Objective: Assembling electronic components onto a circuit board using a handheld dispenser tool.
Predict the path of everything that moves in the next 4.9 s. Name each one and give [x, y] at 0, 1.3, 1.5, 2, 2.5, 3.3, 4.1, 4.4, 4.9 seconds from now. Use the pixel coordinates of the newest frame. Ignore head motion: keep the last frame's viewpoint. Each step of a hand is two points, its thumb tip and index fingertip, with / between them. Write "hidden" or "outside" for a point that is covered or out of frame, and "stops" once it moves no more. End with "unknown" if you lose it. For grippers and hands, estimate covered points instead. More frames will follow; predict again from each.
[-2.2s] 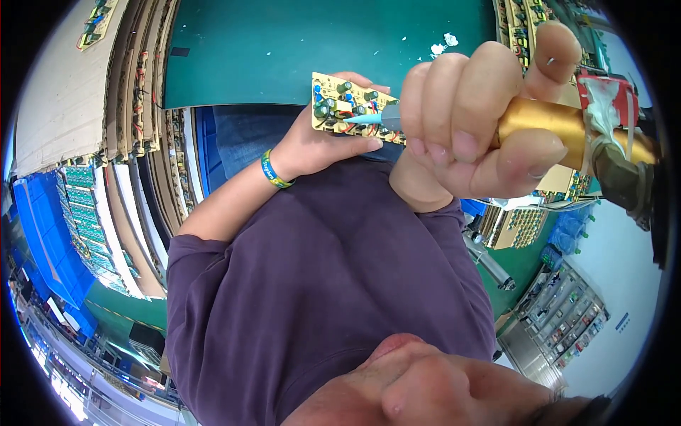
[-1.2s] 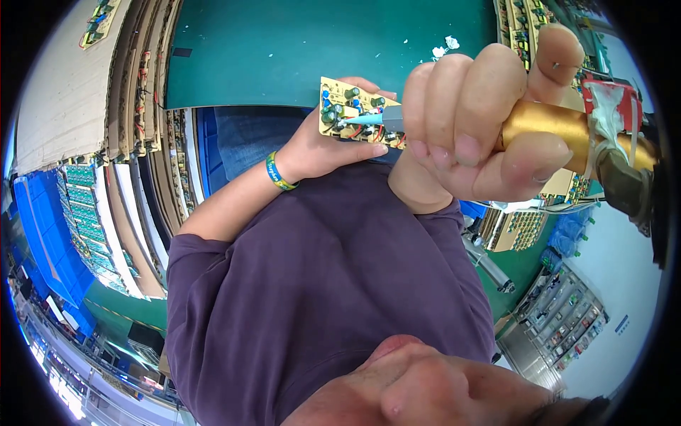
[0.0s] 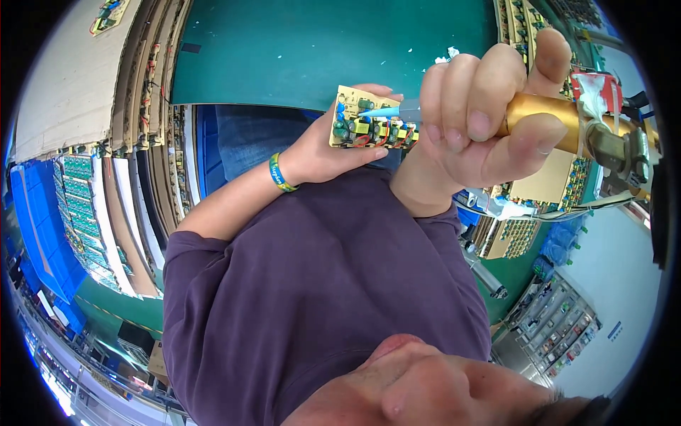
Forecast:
gold glue dispenser with blue nozzle: [521, 117] [562, 117] [557, 109] [560, 94] [551, 82] [548, 81] [548, 81] [549, 83] [549, 70]
yellow and green circuit board: [375, 120] [338, 101] [305, 84] [111, 122] [94, 17] [99, 10] [105, 1] [94, 9] hidden
left hand: [383, 153]/[388, 93] [342, 132]/[345, 79] [307, 122]/[314, 84] [91, 169]/[90, 93] unknown
right hand: [570, 160]/[554, 25] [604, 148]/[593, 50] [591, 125]/[582, 49] [567, 96]/[562, 43] [551, 76]/[547, 36] [546, 72]/[543, 35] [545, 64]/[540, 30] [543, 67]/[541, 31] [542, 57]/[535, 21]

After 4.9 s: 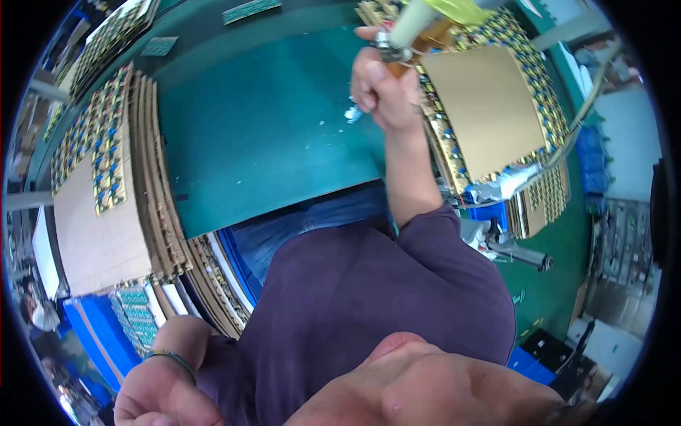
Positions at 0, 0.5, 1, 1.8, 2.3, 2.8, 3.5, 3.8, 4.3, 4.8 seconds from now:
gold glue dispenser with blue nozzle: [396, 64] [396, 54] [403, 57] [412, 76] [406, 67] [414, 70] [420, 80] [423, 82] [428, 151] [371, 138]
yellow and green circuit board: [252, 10] [252, 10] [252, 10] [286, 6] [292, 5] [337, 47] [322, 53] [322, 53] [322, 53] hidden
yellow and green circuit board: [160, 46] [160, 46] [160, 46] [160, 46] [160, 46] [160, 46] [208, 30] [269, 26] [279, 190] [295, 191]
left hand: outside outside [222, 421]/outside [283, 12]/outside [288, 18]/outside [318, 59]/[330, 32] [199, 34]/[210, 13] [279, 38]/[263, 11] [276, 217]/[264, 170] [293, 209]/[281, 165]
right hand: [373, 65]/[361, 33] [368, 58]/[363, 42] [373, 65]/[368, 30] [382, 80]/[383, 47] [381, 69]/[379, 38] [393, 71]/[388, 40] [397, 86]/[396, 52] [394, 82]/[386, 50] [422, 153]/[390, 81] [370, 116]/[345, 62]

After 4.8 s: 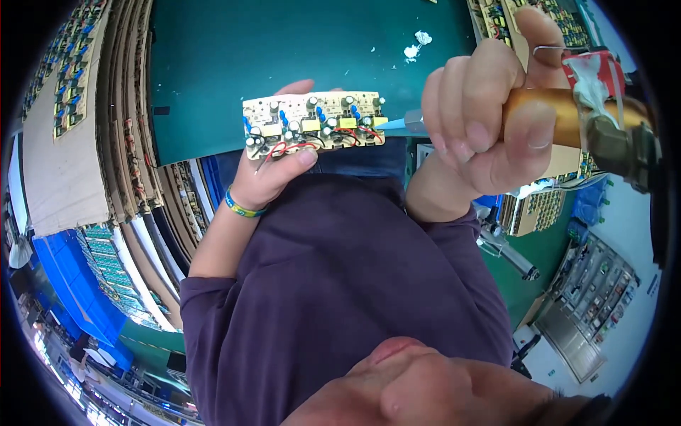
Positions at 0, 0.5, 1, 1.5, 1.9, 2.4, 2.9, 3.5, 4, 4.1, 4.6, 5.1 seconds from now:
gold glue dispenser with blue nozzle: [521, 115] [511, 117] [511, 119] [505, 113] [510, 98] [511, 104] [506, 110] [487, 112] [488, 129] [484, 132] [478, 132] [478, 132]
left hand: [317, 149]/[311, 85] [318, 155]/[309, 87] [308, 139]/[306, 86] [309, 138]/[308, 86] [319, 156]/[312, 96] [320, 161]/[307, 97] [327, 163]/[318, 103] unknown
right hand: [564, 100]/outside [568, 154]/[525, 2] [567, 167]/[528, 19] [560, 161]/[527, 22] [555, 119]/[516, 8] [552, 114]/[517, 17] [562, 137]/outside [545, 132]/[499, 13] [546, 161]/[506, 15] [544, 167]/[504, 21] [539, 164]/[502, 22] [540, 163]/[504, 30]

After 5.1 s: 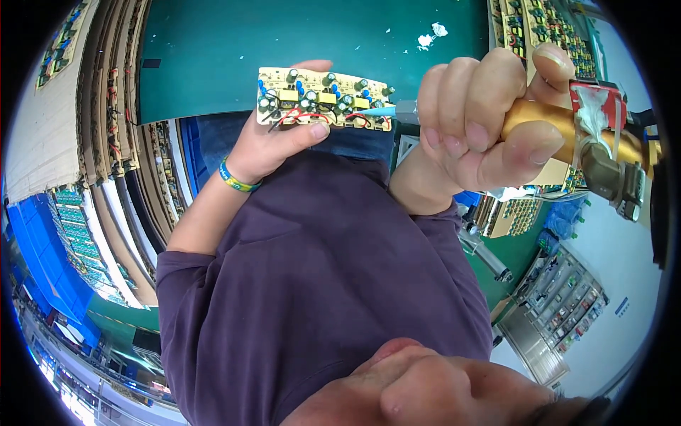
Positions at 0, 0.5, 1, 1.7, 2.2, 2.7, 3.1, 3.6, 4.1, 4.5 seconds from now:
gold glue dispenser with blue nozzle: [517, 124] [520, 120] [518, 130] [509, 141] [507, 141] [508, 143] [521, 134] [509, 116] [513, 127] [517, 134]
yellow and green circuit board: [325, 99] [328, 101] [331, 104] [335, 104] [337, 105] [336, 107] [335, 109] [341, 112] stops
left hand: [328, 126]/[325, 67] [330, 130]/[330, 72] [333, 135]/[335, 75] [342, 137]/[339, 71] [346, 140]/[344, 74] unknown
right hand: [567, 165]/[560, 40] [571, 166]/[553, 20] [562, 170]/[551, 39] [562, 192]/[548, 20] [562, 198]/[562, 39] [561, 202]/[565, 57] [570, 189]/[565, 22] [567, 161]/[546, 13] [563, 169]/[548, 31] [567, 189]/[556, 26]

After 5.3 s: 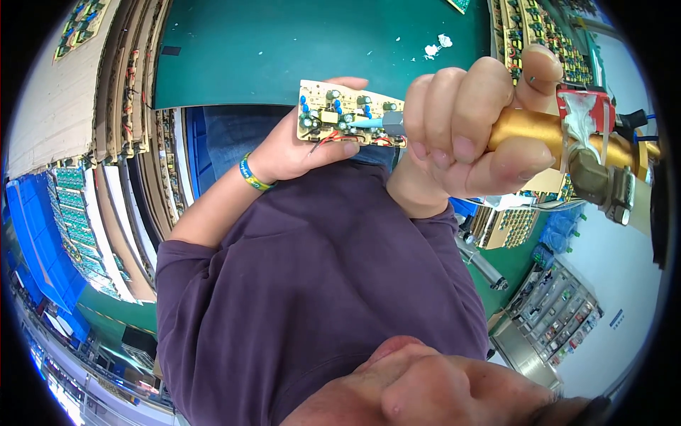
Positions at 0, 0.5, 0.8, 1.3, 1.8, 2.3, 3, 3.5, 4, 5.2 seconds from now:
left hand: [359, 147]/[363, 85] [360, 148]/[365, 84] [362, 151]/[366, 87] [363, 156]/[374, 97] [363, 155]/[374, 98] [364, 154]/[372, 95] [367, 152]/[368, 89] [368, 152]/[369, 90] unknown
right hand: [557, 186]/[546, 37] [551, 181]/[545, 41] [563, 183]/[554, 30] [554, 171]/[540, 31] [554, 173]/[540, 34] [561, 190]/[555, 34] [555, 192]/[543, 32] [555, 199]/[551, 51] [555, 191]/[543, 28] [554, 193]/[543, 29]

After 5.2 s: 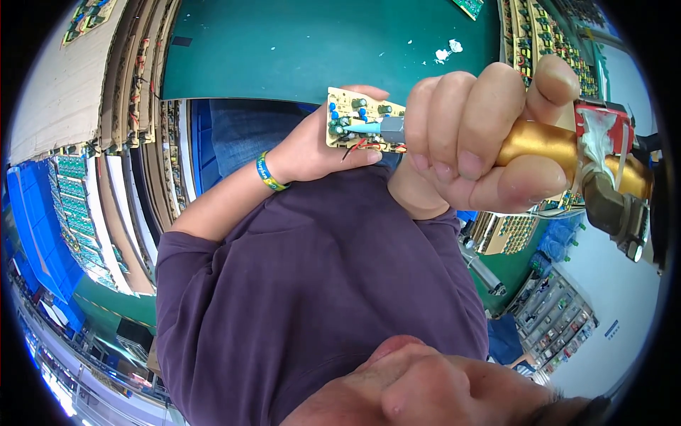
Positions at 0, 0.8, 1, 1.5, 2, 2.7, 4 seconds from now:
gold glue dispenser with blue nozzle: [513, 145] [580, 103] [578, 92] [579, 89] [566, 72] [565, 74] [559, 70]
yellow and green circuit board: [368, 120] [328, 87] [258, 78] hidden hidden hidden hidden
left hand: [380, 158]/[385, 96] [325, 119]/[332, 66] [247, 117]/[267, 86] unknown
right hand: [561, 199]/[560, 45] [615, 138]/[605, 43] [599, 109]/[588, 33] [582, 89]/[574, 32] [567, 65]/[559, 19] [569, 67]/[554, 19] [567, 57]/[554, 14]

